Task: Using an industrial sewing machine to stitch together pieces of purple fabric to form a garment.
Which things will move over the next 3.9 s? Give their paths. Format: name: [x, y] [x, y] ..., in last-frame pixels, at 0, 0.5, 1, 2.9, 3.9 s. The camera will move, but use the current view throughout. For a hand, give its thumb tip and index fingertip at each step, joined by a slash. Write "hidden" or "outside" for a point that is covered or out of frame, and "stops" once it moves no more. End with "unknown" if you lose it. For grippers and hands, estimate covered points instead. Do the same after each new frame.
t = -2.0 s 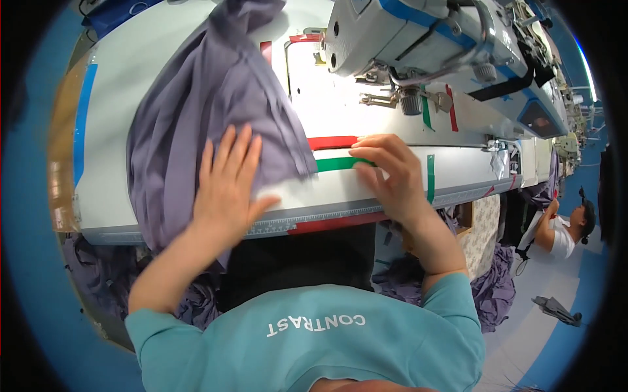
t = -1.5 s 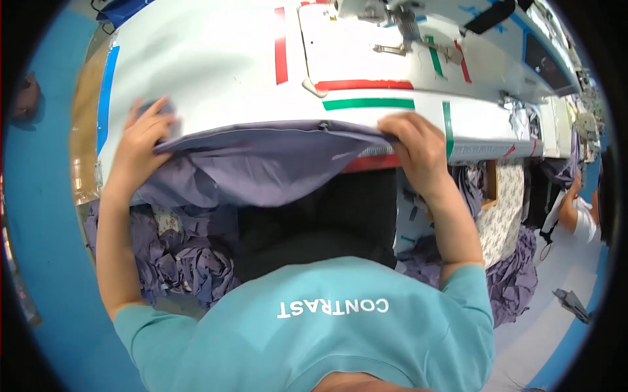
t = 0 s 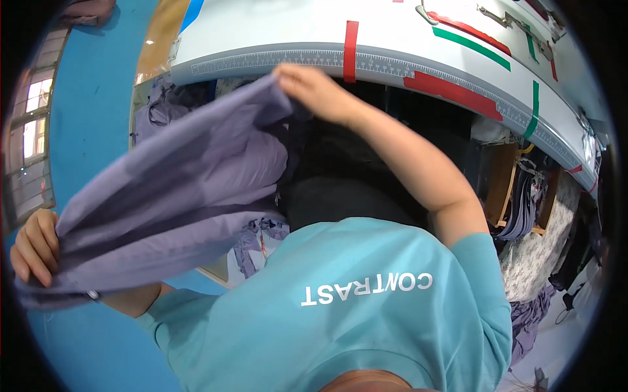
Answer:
purple fabric garment: [182, 196] [161, 155] [150, 167] [194, 155] [300, 82]
right hand: [275, 81]/[272, 87] [288, 7]/outside [50, 125]/[32, 114] [180, 37]/[164, 47] [374, 58]/[364, 44]

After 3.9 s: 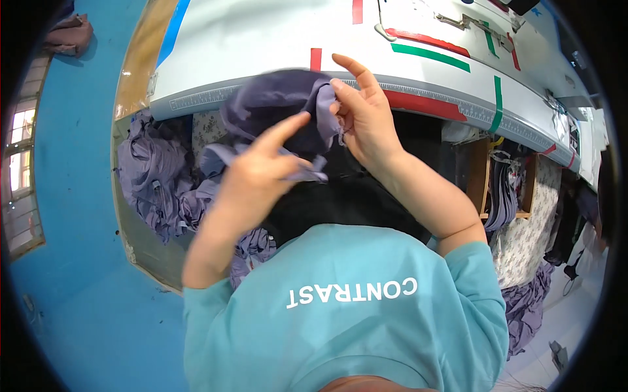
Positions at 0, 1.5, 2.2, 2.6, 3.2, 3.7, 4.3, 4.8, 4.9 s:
purple fabric garment: [270, 113] [265, 155] [263, 159] [264, 161] [309, 168] [347, 87] [361, 79] [377, 77] [377, 79]
left hand: [291, 171]/[300, 154] [311, 190]/[314, 174] [311, 191]/[314, 174] [314, 193]/[318, 178] [314, 207]/[305, 192] [254, 15]/[244, 9] [389, 42]/[413, 36] [395, 53]/[419, 37] [397, 53]/[418, 36]
right hand: [336, 82]/[326, 69] [329, 153]/[327, 157] [323, 167]/[324, 161] [324, 170]/[324, 158] [373, 210]/[381, 197] [437, 132]/[442, 127] [409, 75]/[416, 68] [439, 41]/[441, 41] [426, 39]/[426, 39]

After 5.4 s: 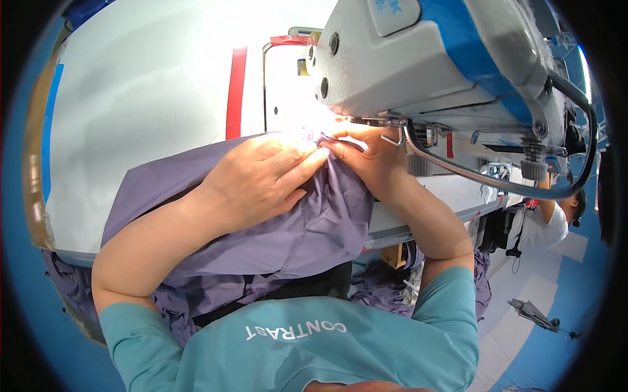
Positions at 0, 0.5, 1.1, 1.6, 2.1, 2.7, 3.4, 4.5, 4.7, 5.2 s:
purple fabric garment: [265, 240] [263, 239] [262, 230] [267, 225] [264, 222] [235, 208] [224, 225] [248, 217] [263, 223] [269, 227]
left hand: [296, 188]/[317, 159] [294, 190]/[319, 157] [298, 174]/[323, 141] [298, 165]/[320, 134] [295, 161]/[321, 131] [172, 247]/[141, 195] [146, 223]/[134, 168] [345, 271]/[340, 250] [350, 291]/[351, 270] [330, 297]/[339, 276]
right hand: [323, 148]/[323, 137] [330, 142]/[330, 130] [336, 130]/[327, 115] [335, 121]/[331, 112] [342, 118]/[339, 109] [330, 237]/[321, 227] [378, 271]/[379, 265] [385, 261]/[388, 246] [377, 204]/[389, 186] [348, 205]/[358, 178]

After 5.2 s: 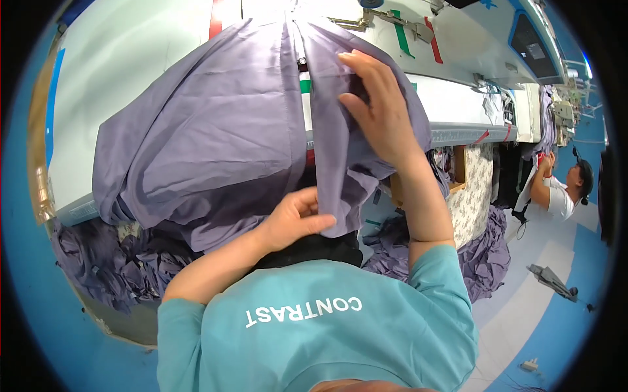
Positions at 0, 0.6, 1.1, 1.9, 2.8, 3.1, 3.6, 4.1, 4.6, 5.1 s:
purple fabric garment: [255, 132] [257, 135] [264, 120] [274, 120] [273, 113] [272, 115] [267, 121] [263, 119] [263, 118] [261, 112]
left hand: [333, 220]/[341, 198] [340, 238]/[315, 235] [315, 171]/[322, 194] [289, 83]/[291, 63] [282, 74]/[291, 65] [282, 79]/[292, 68] [274, 80]/[298, 52] [278, 76]/[297, 49] [279, 81]/[302, 53] [279, 87]/[299, 65]
right hand: [335, 99]/[338, 64] [322, 172]/[340, 164] [324, 188]/[325, 180] [331, 129]/[323, 116] [327, 119]/[328, 102] [314, 124]/[312, 112] [320, 130]/[318, 120] [322, 131]/[323, 121] [324, 128]/[324, 118] [323, 112]/[321, 102]

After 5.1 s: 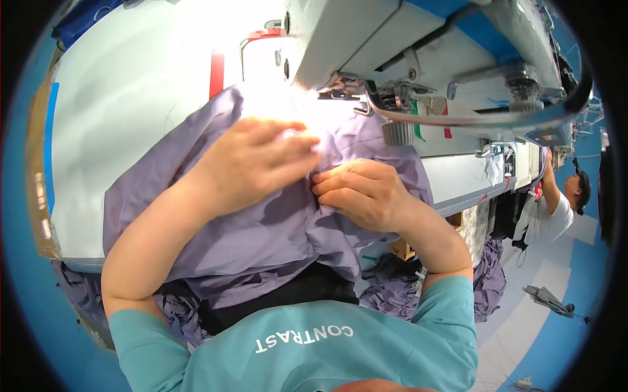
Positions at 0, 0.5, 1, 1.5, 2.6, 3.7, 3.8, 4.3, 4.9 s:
purple fabric garment: [270, 206] [280, 182] [279, 194] [277, 198] [273, 198] [274, 190] [274, 189] [270, 185] [272, 194]
left hand: [287, 177]/[308, 157] [297, 217]/[303, 214] [291, 184]/[317, 141] [281, 181]/[303, 153] [277, 175]/[303, 144] [280, 149]/[305, 127] [278, 144]/[305, 124] [260, 146]/[281, 114] [285, 289]/[296, 274]
right hand: [330, 204]/[329, 199] [330, 201]/[330, 195] [328, 204]/[329, 198] [327, 206]/[326, 199] [324, 208]/[326, 200] [327, 175]/[330, 168] [326, 170]/[328, 164] [334, 185]/[319, 164] [365, 239]/[368, 174]

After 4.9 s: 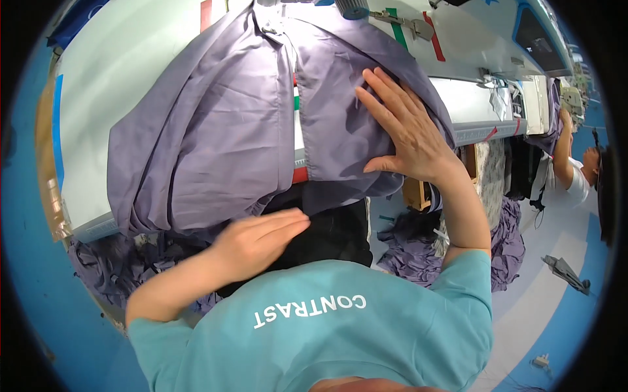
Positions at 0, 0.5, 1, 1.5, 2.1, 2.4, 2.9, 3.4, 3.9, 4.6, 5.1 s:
purple fabric garment: [265, 122] [266, 127] [265, 129] [266, 130] [276, 126] [274, 121] [274, 118] [276, 125] [276, 117] [274, 111] [271, 104]
left hand: [287, 228]/[297, 209] [347, 242]/[339, 238] [344, 248]/[332, 241] [320, 188]/[318, 205] [264, 122]/[277, 113] [276, 133]/[285, 121] [288, 153]/[294, 149] [281, 90]/[294, 52] [286, 89]/[286, 50] [281, 113]/[297, 68] [275, 98]/[292, 57]
right hand: [369, 168]/[358, 91] [369, 127]/[369, 97] [326, 196]/[345, 195] [322, 187]/[316, 172] [320, 159]/[316, 146] [313, 159]/[312, 150] [319, 160]/[315, 149] [320, 159]/[313, 149] [332, 156]/[324, 146] [330, 141]/[323, 132] [329, 130]/[319, 118]

